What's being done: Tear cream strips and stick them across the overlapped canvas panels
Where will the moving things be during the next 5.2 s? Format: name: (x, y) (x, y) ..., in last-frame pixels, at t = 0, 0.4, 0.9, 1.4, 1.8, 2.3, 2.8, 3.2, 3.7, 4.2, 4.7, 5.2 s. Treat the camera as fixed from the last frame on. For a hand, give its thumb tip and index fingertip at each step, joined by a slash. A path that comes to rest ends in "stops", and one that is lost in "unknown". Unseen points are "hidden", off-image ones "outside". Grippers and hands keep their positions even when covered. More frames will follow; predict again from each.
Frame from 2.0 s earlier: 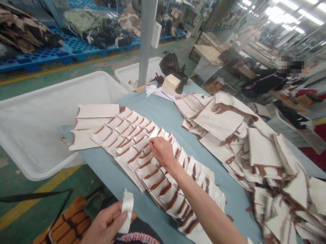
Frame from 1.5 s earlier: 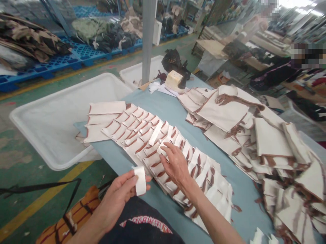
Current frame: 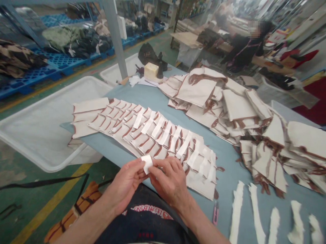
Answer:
cream fabric strip: (147, 164) (150, 169) (148, 169) (137, 154) (130, 155) (122, 155) (115, 154) (103, 147) (100, 116) (117, 77) (129, 85) (124, 101)
cream fabric strip: hidden hidden hidden (153, 104) (152, 97) (145, 93) (127, 85) (114, 91) (106, 90) (114, 90) (119, 88) (119, 88)
left hand: (150, 161)/(153, 160) (150, 164)/(156, 165) (148, 171)/(151, 169) (132, 161)/(136, 164) (125, 164)/(129, 170) unknown
right hand: (151, 169)/(150, 171) (156, 172)/(156, 178) (156, 162)/(156, 167) (163, 94)/(163, 100) (161, 71)/(160, 75) (151, 63)/(150, 66) (137, 78)/(137, 79) (130, 100)/(130, 101) (125, 122)/(126, 124) (125, 133)/(124, 131) (123, 135)/(124, 128) (125, 127)/(126, 123)

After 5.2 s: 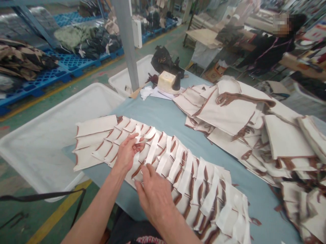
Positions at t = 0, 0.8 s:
cream fabric strip: (138, 134) (140, 154)
left hand: (139, 140)/(138, 135) (139, 157)/(138, 152)

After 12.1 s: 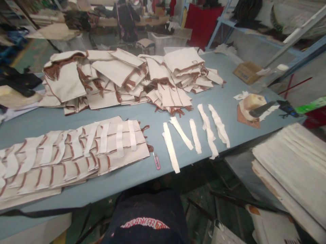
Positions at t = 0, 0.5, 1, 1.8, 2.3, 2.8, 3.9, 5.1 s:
bundle of cream strips: (171, 147) (171, 147) (171, 147) (171, 147) (170, 145) (171, 142) (166, 148) (172, 138)

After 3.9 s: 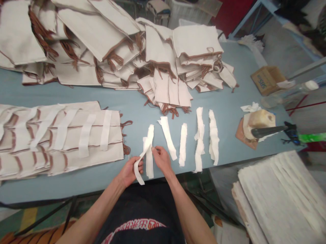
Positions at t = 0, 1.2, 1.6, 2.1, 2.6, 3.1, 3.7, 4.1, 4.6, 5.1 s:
bundle of cream strips: (145, 152) (147, 155) (150, 157) (151, 173) (146, 168) (141, 168) (138, 177) (138, 192) (151, 169) (150, 185)
left hand: (142, 157)/(142, 161) (145, 179)/(157, 166) (154, 193)/(166, 184) (149, 179)/(167, 174) (141, 156)/(152, 152) (132, 156)/(142, 149) (133, 168)/(146, 165) (130, 205)/(151, 199) (140, 199)/(155, 202) (137, 202)/(158, 202)
right hand: (153, 147)/(154, 148) (147, 170)/(148, 168) (153, 171)/(152, 169) (151, 148)/(150, 148) unknown

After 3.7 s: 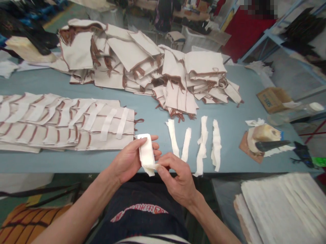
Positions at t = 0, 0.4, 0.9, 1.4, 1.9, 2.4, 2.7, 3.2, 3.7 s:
bundle of cream strips: (147, 155) (144, 167) (156, 154) (154, 169) (151, 168) (153, 167) (143, 171) (95, 190) (38, 213)
left hand: (147, 139)/(156, 138) (146, 153)/(158, 155) (148, 165)/(159, 172) (147, 161)/(162, 169) (153, 180)/(160, 176) (156, 177)/(160, 178) (148, 175)/(152, 177) (99, 195)/(108, 204) (36, 222)/(58, 220)
right hand: (158, 169)/(157, 174) (158, 159)/(149, 170) (148, 152)/(151, 156) (152, 148)/(154, 154) (150, 150)/(153, 159) (152, 151)/(154, 159) (150, 154)/(158, 170) (101, 193)/(96, 188) (34, 211)/(52, 203)

